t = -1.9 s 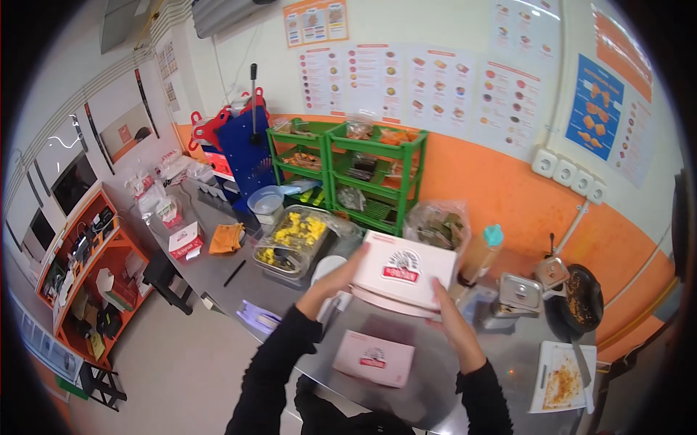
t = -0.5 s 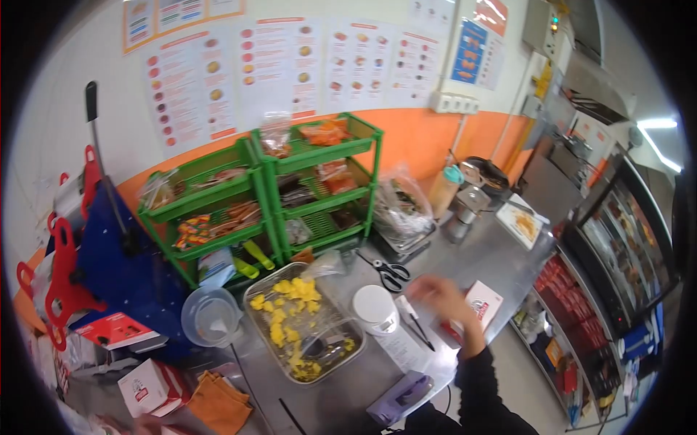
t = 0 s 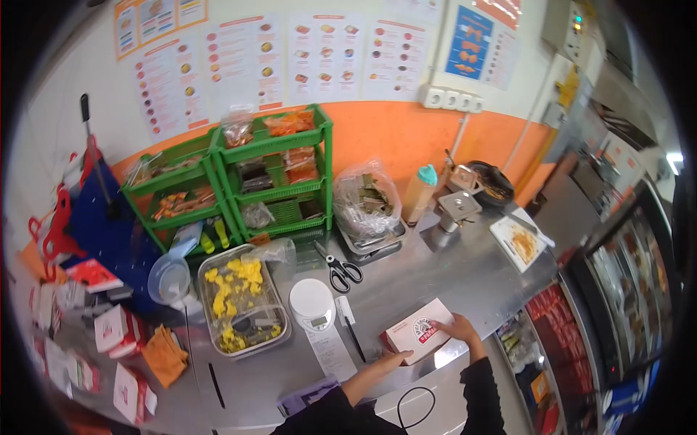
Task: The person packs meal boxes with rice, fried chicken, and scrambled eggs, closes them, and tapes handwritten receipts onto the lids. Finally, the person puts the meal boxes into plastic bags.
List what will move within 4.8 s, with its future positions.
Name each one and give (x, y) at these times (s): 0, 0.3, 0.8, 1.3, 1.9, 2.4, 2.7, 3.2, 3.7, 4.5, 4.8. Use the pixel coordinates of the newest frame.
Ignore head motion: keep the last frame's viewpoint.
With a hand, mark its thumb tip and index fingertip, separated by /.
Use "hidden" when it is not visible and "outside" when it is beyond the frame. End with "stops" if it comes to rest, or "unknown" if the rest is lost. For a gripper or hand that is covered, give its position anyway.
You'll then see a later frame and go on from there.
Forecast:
red and white meal box: (417, 333) (421, 328) (305, 381) (146, 411) (99, 322) stops
long paper receipt: (331, 352) (331, 352) (331, 349) (331, 346) (129, 359) (98, 327) (99, 328) (101, 327) (102, 326) (102, 327) (110, 331)
left hand: (412, 348)/(396, 347) (412, 336)/(386, 339) (284, 406)/(273, 391) outside/(150, 425) (82, 325)/(93, 327) (82, 332)/(79, 320) (88, 334)/(86, 324) stops
right hand: (432, 323)/(440, 320) (441, 324)/(442, 325) (361, 355)/(357, 347) (336, 345)/(342, 347) (125, 355)/(110, 340) (94, 328)/(95, 319) (154, 370)/(161, 367) (302, 408)/(309, 412) (284, 411)/(283, 414) (89, 322)/(92, 320) (93, 307)/(96, 304)

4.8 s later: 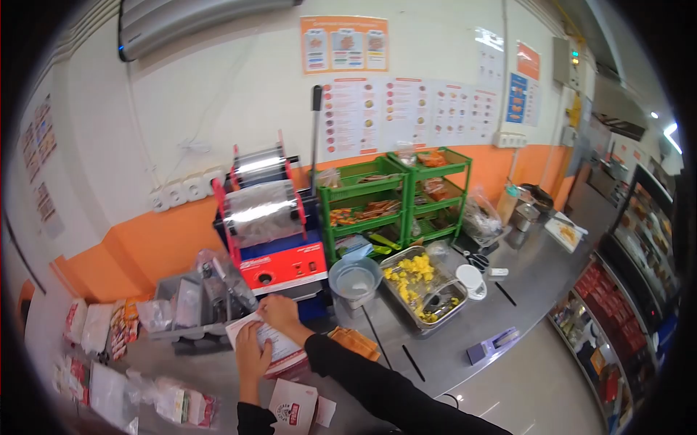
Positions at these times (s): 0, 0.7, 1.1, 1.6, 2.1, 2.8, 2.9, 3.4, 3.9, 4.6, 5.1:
short paper receipt: (499, 272) (499, 272) (496, 272) (505, 292) (493, 306) (486, 315) (486, 313) (486, 304) (484, 305) (484, 305) hidden
left hand: (268, 343)/(259, 326) (286, 333)/(282, 316) (508, 291)/(504, 288) (513, 282)/(509, 282) (503, 299)/(495, 301) (491, 316)/(489, 301) (491, 316)/(490, 299) (491, 303)/(487, 295) (544, 302)/(537, 296) (609, 339)/(615, 331) unknown
right hand: (258, 312)/(262, 308) (454, 308)/(462, 310) (499, 267)/(500, 269) (517, 284)/(514, 279) (508, 299)/(505, 299) (483, 288)/(481, 263) (477, 289)/(469, 265) (456, 259)/(459, 247) (529, 280)/(532, 285) (615, 338)/(611, 336) unknown

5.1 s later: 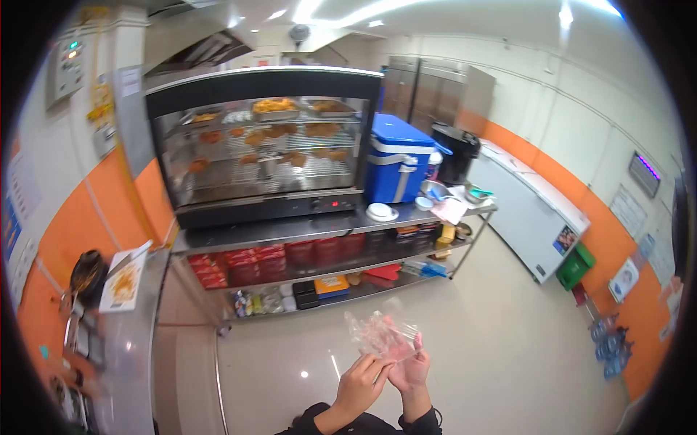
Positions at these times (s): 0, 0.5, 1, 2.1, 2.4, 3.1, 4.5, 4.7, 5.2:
blue cooler lid: (401, 133) (401, 133) (401, 133) (370, 98) (363, 100) (371, 98) (406, 136) stops
wrapped white rice portion: hidden hidden hidden (402, 162) (390, 195) hidden (423, 322) stops
red and white meal box: hidden hidden hidden hidden hidden hidden (380, 220) (366, 217) hidden
left hand: (387, 369)/(388, 362) (435, 234)/(433, 229) (466, 198)/(467, 197) (398, 98)/(398, 85) (390, 97)/(389, 85) (397, 94)/(395, 82) (375, 229)/(378, 217) (360, 221)/(362, 211) (359, 240)/(353, 238)
right hand: (419, 331)/(390, 322) (466, 217)/(445, 205) (466, 174)/(460, 168) (388, 151)/(377, 150) (390, 187)/(383, 189) (388, 179)/(382, 178) (433, 315)/(427, 319) (430, 310)/(424, 311) (433, 305)/(428, 308)

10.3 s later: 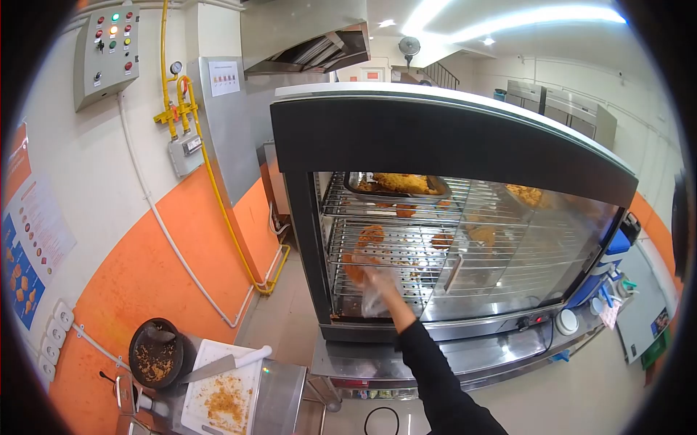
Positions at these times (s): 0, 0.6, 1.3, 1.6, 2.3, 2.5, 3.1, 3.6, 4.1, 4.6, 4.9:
sliding glass door of food warmer: (512, 256) (499, 259) (357, 371) hidden hidden hidden hidden hidden hidden hidden hidden
piece of fried chicken: hidden (434, 383) (333, 432) outside hidden hidden hidden hidden hidden hidden hidden

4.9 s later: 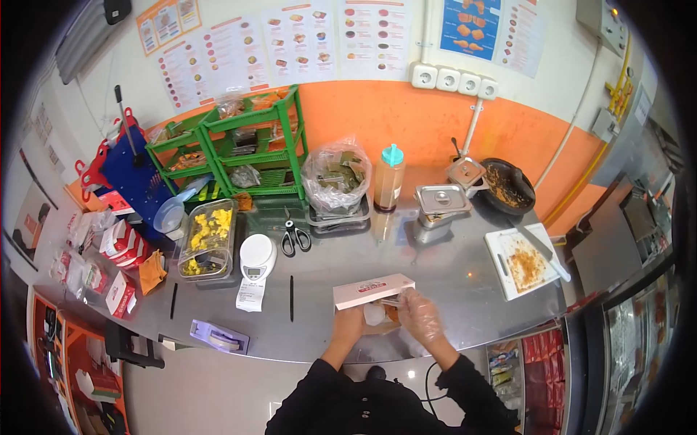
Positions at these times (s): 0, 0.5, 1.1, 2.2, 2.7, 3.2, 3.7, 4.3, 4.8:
banana leaf packet: (392, 301) (369, 292) hidden hidden hidden hidden hidden hidden hidden
metal serving spoon: (208, 262) (208, 262) (208, 262) hidden (188, 266) (187, 266) (190, 267) (186, 268) (194, 260)
scoop of scrambled egg: hidden hidden hidden hidden (183, 271) (186, 269) (189, 272) (191, 266) (193, 260)
left hand: (360, 313)/(361, 303) (361, 307)/(363, 296) (205, 365)/(209, 354) (181, 266)/(182, 263) (180, 262)/(183, 262) (179, 261)/(183, 263) (180, 262)/(183, 263) (180, 262)/(184, 264) (176, 263)/(177, 261)
right hand: (401, 304)/(405, 300) (381, 287)/(381, 283) (316, 321)/(315, 316) (214, 264)/(217, 261) (193, 275)/(198, 276) (178, 275)/(198, 267) (186, 271)/(206, 271) (183, 272)/(196, 264) (186, 259)/(204, 263)

